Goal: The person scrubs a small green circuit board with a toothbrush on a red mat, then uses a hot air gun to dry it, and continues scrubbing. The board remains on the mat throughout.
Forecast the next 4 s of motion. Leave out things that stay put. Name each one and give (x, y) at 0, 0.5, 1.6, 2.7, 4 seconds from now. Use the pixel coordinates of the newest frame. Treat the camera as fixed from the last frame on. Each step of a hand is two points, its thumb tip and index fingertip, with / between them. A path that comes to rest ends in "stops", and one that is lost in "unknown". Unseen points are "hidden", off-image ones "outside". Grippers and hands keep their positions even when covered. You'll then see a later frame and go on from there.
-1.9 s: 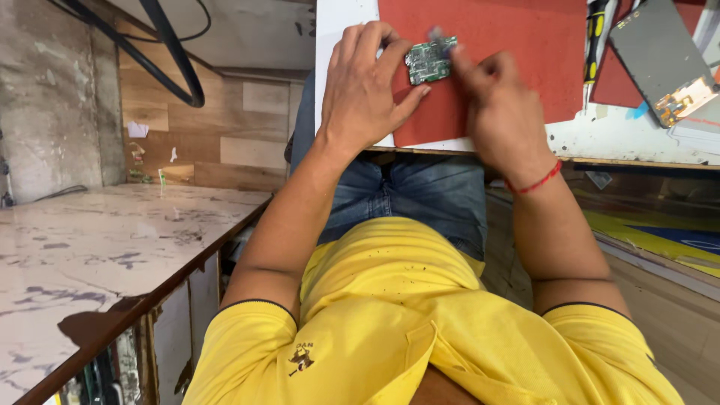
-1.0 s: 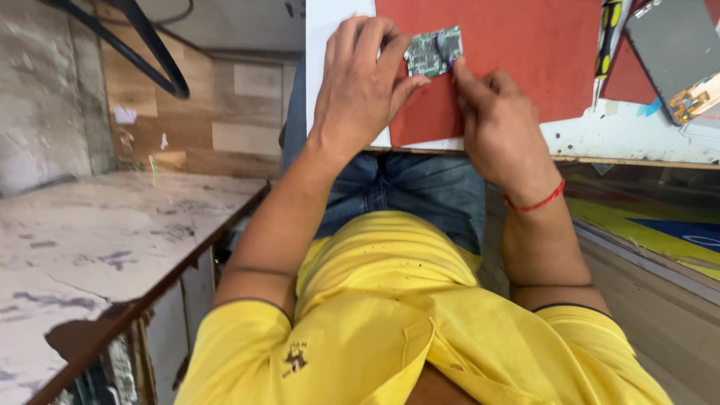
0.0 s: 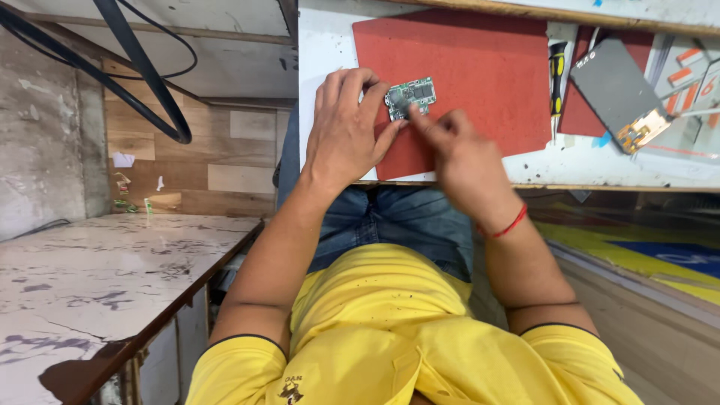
purple toothbrush: (409, 111) (405, 112) (448, 95) (407, 105) (404, 119)
right hand: (444, 143)/(414, 109) (446, 142)/(412, 107) (470, 139)/(451, 97) (434, 133)/(412, 103) (428, 150)/(410, 118)

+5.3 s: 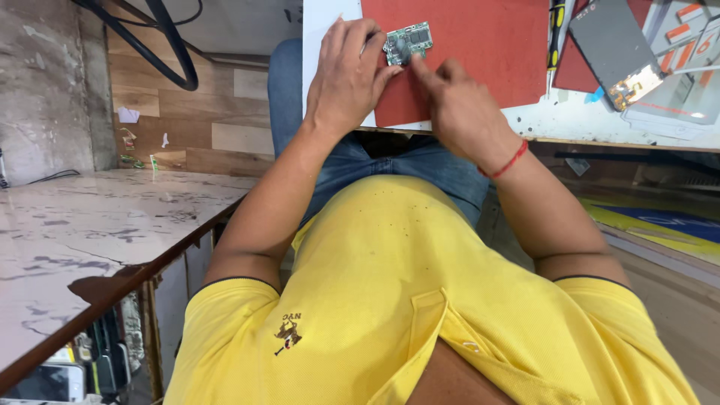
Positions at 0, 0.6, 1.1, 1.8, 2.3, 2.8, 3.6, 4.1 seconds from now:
purple toothbrush: (411, 57) (421, 48) (401, 58) (423, 44) (416, 23) (406, 45) (396, 74) (400, 58)
small green circuit board: (407, 44) (406, 41) (405, 44) (411, 44) (399, 24) (390, 54) (402, 56) (402, 54)
left hand: (395, 70)/(381, 35) (399, 67)/(383, 26) (396, 68)/(383, 25) (402, 72)/(387, 30) (394, 67)/(377, 22) (386, 86)/(368, 44) (391, 83)/(376, 43) (393, 83)/(379, 41)
right hand: (442, 95)/(416, 53) (441, 79)/(423, 38) (437, 96)/(410, 59) (453, 82)/(425, 45) (445, 74)/(419, 36) (436, 87)/(412, 46) (434, 97)/(400, 62) (431, 85)/(408, 51)

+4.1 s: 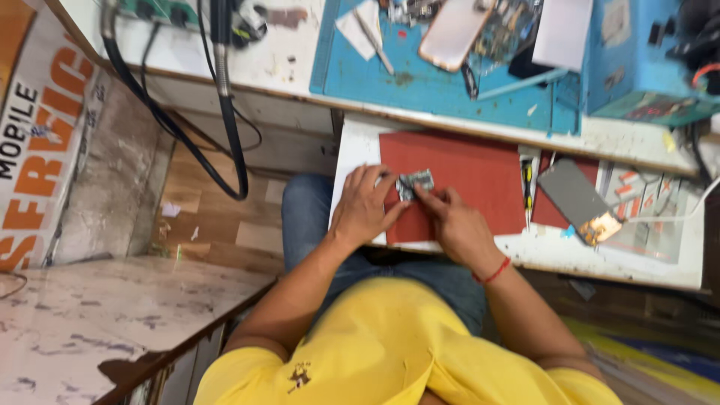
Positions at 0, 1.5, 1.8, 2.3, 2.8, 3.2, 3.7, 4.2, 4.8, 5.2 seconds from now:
purple toothbrush: (413, 186) (426, 171) (428, 168) (425, 176) (418, 184) (435, 169) (422, 184) (417, 184) (433, 166) (413, 187)
right hand: (437, 207)/(419, 181) (449, 202)/(431, 176) (449, 199)/(432, 172) (452, 209)/(428, 179) (442, 209)/(421, 181) (456, 203)/(439, 173) (446, 214)/(429, 180) (444, 214)/(420, 180) (452, 198)/(435, 169) (440, 210)/(418, 185)

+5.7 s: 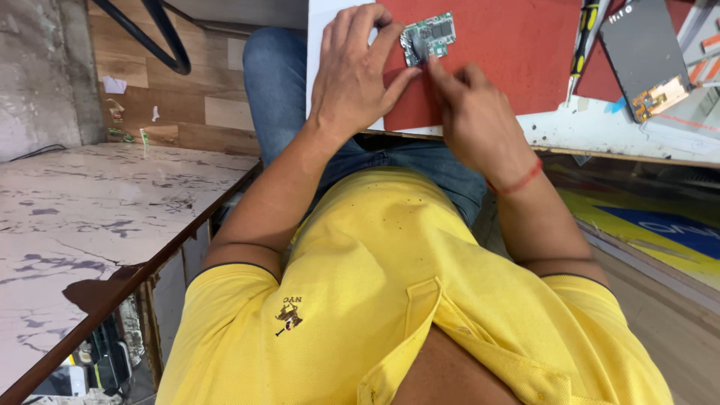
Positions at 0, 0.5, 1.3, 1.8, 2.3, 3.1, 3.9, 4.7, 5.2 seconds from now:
purple toothbrush: (426, 57) (423, 54) (419, 51) (419, 56) (432, 49) (438, 33) (426, 48) (440, 34) (447, 24)
right hand: (448, 97)/(426, 50) (441, 88)/(425, 45) (449, 82)/(427, 44) (461, 87)/(433, 52) (466, 90)/(439, 48) (458, 77)/(446, 32) (453, 86)/(432, 41) (458, 77)/(444, 40) (456, 68)/(450, 28)

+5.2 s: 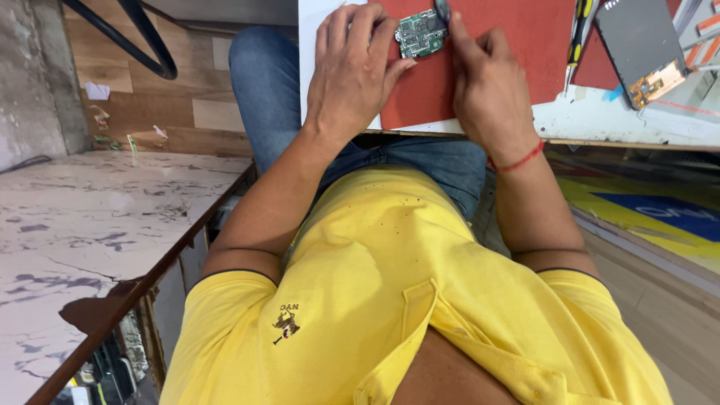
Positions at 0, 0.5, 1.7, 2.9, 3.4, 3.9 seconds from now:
purple toothbrush: (448, 20) (440, 29) (440, 29) (420, 69) (437, 62) hidden
small green circuit board: (422, 34) (424, 34) (423, 28) (421, 54) (431, 39) outside
left hand: (412, 66)/(394, 21) (413, 68)/(394, 22) (412, 60)/(398, 9) (410, 75)/(396, 25) (417, 82)/(407, 30) outside
right hand: (458, 65)/(451, 24) (456, 69)/(442, 25) (470, 71)/(448, 37) (454, 79)/(427, 44) (452, 89)/(439, 51) (515, 127)/(523, 88)

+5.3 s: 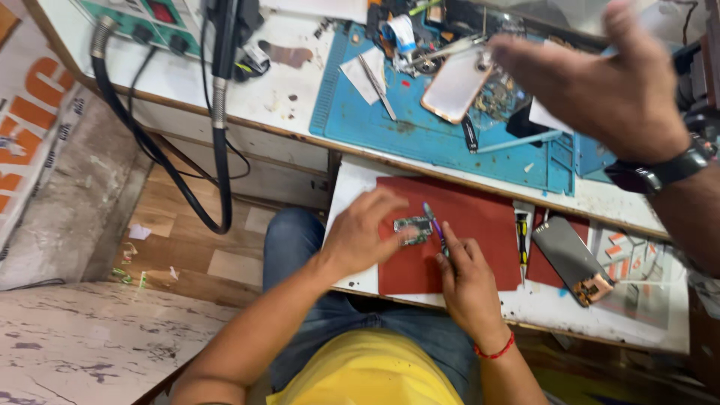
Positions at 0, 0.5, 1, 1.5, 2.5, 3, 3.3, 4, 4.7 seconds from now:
purple toothbrush: (438, 228) (412, 251) (410, 252) (432, 241) (477, 206) (502, 187) (498, 185) (489, 194) (441, 254)
small white tube with blue cap: (402, 34) (413, 41) (484, 30) hidden hidden hidden hidden hidden hidden
blue printed tube: hidden hidden hidden hidden hidden outside outside outside (564, 243)
flat white pouch: (318, 7) (318, 7) (318, 7) (318, 7) (318, 7) (318, 7) (318, 7) (334, 30) (318, 38)
left hand: (415, 231)/(404, 202) (401, 54)/(405, 40) (473, 35)/(466, 34) (502, 69)/(493, 74) (399, 252)/(396, 223) (398, 134)/(391, 103) outside outside (475, 197)/(475, 177)
right hand: (441, 258)/(444, 225) (421, 269)/(420, 248) (417, 267)/(417, 244) (431, 258)/(434, 234) (609, 207)/(606, 168) (516, 218)/(515, 187) (509, 218)/(507, 187) (503, 225)/(499, 193) (452, 287)/(444, 259)

